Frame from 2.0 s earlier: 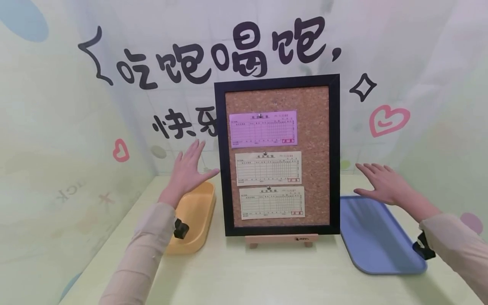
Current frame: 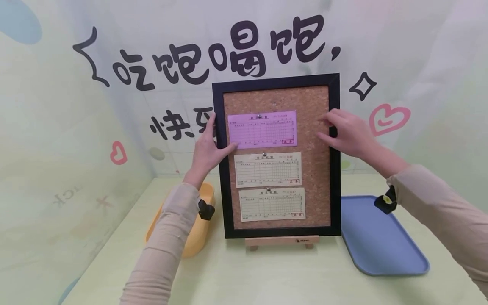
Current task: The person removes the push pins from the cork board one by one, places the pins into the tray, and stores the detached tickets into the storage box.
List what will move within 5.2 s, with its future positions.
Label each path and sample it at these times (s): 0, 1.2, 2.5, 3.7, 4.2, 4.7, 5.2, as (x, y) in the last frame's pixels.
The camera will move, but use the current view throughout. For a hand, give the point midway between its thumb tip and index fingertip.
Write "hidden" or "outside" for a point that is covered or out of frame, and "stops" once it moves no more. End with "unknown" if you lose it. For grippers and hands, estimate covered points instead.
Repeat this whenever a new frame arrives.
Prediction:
black push pin: (259, 115) (259, 115) (260, 116) (260, 115) (265, 115) (277, 120) hidden
left hand: (219, 128) (219, 129) (219, 129) (220, 129) (219, 129) (218, 128) (218, 118)
right hand: (311, 129) (256, 121) (255, 116) (254, 117) (258, 120) (271, 126) (272, 129)

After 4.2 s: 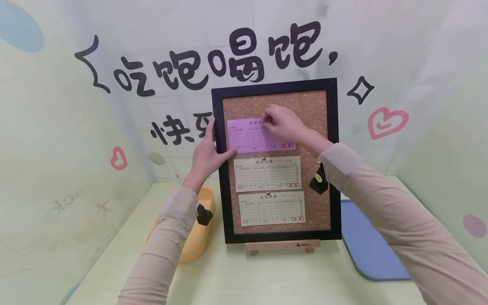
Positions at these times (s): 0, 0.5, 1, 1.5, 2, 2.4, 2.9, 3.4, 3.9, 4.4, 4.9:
pink paper ticket: (262, 136) (262, 136) (262, 136) (262, 135) (261, 135) (261, 135) (261, 134) (261, 134) (250, 132) (225, 133) (200, 145)
black push pin: (264, 119) (276, 124) hidden hidden hidden hidden hidden hidden (291, 146) (308, 162) (322, 176)
left hand: (219, 133) (217, 132) (217, 122) (228, 125) (228, 128) (229, 124) (227, 123) (225, 122) (211, 122) (185, 127) (160, 145)
right hand: (257, 124) (270, 130) (271, 133) (272, 133) (271, 133) (269, 132) (269, 130) (271, 133) (285, 147) (303, 163) (318, 177)

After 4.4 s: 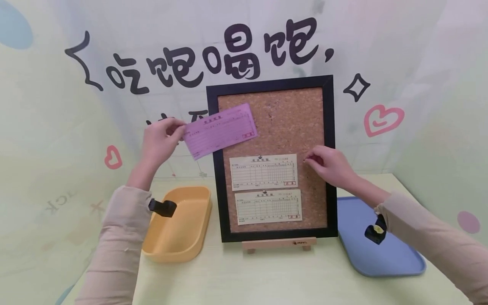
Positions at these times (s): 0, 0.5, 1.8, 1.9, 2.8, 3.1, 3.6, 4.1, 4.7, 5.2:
pink paper ticket: (220, 131) (195, 144) (171, 196) (171, 201) (182, 225) (186, 225) (190, 226) (190, 227) (189, 214) (189, 214)
black push pin: (304, 160) (319, 174) (358, 208) (358, 210) (355, 227) (355, 231) (358, 238) stops
left hand: (179, 126) (154, 144) (137, 208) (139, 213) (157, 232) (162, 236) (166, 236) (164, 235) (184, 209) (214, 178)
right hand: (299, 161) (314, 175) (352, 208) (352, 210) (348, 227) (348, 231) (351, 237) (350, 238) (342, 216) (331, 183)

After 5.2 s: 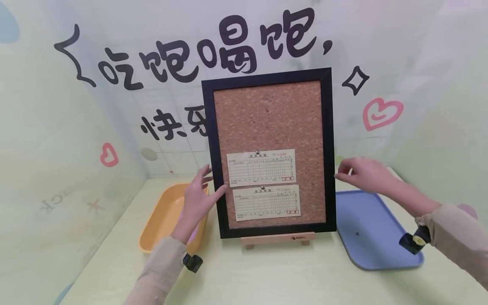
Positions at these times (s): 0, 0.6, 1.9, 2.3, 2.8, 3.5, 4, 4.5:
left hand: (211, 175) (216, 161) stops
right hand: (330, 179) (284, 168) (252, 153) stops

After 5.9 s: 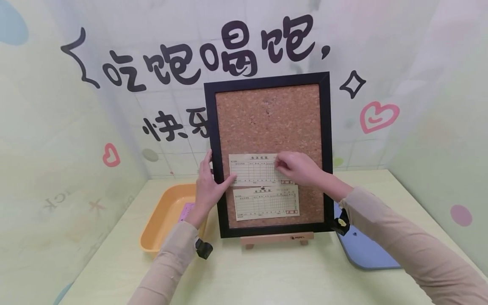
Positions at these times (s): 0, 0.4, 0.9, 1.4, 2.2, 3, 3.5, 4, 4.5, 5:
cream paper ticket: (262, 169) (262, 169) (262, 170) (263, 169) (262, 169) (222, 174) (196, 185) (181, 195) (176, 204) (185, 216)
black push pin: hidden hidden hidden hidden hidden (298, 185) (312, 192) (332, 197) (352, 209) (353, 215)
left hand: (217, 162) (212, 158) (223, 155) (226, 159) (224, 159) (181, 172) (155, 191) (142, 202) (143, 217) (158, 229)
right hand: (269, 168) (271, 171) (272, 172) (271, 172) (272, 172) (291, 186) (306, 193) (327, 197) (345, 210) (345, 216)

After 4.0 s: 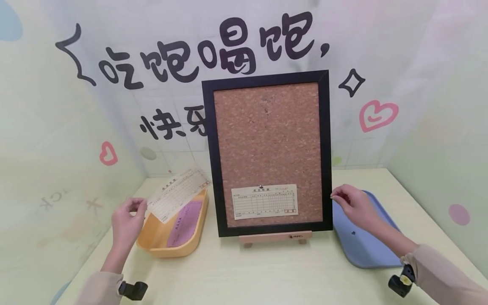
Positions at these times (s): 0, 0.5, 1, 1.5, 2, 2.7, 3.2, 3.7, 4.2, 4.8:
cream paper ticket: (178, 194) (173, 204) (182, 215) (186, 219) (188, 218) (188, 219) (186, 222) stops
black push pin: (331, 197) (350, 209) (351, 214) (351, 219) (355, 226) (357, 227) (358, 229) (359, 230) (359, 230) hidden
left hand: (139, 202) (140, 216) (155, 228) (163, 227) (165, 230) (165, 234) (167, 228) (192, 203) (214, 194) (219, 192)
right hand: (325, 197) (343, 209) (344, 215) (344, 220) (348, 227) (349, 227) (351, 227) (346, 206) (321, 203) (281, 197)

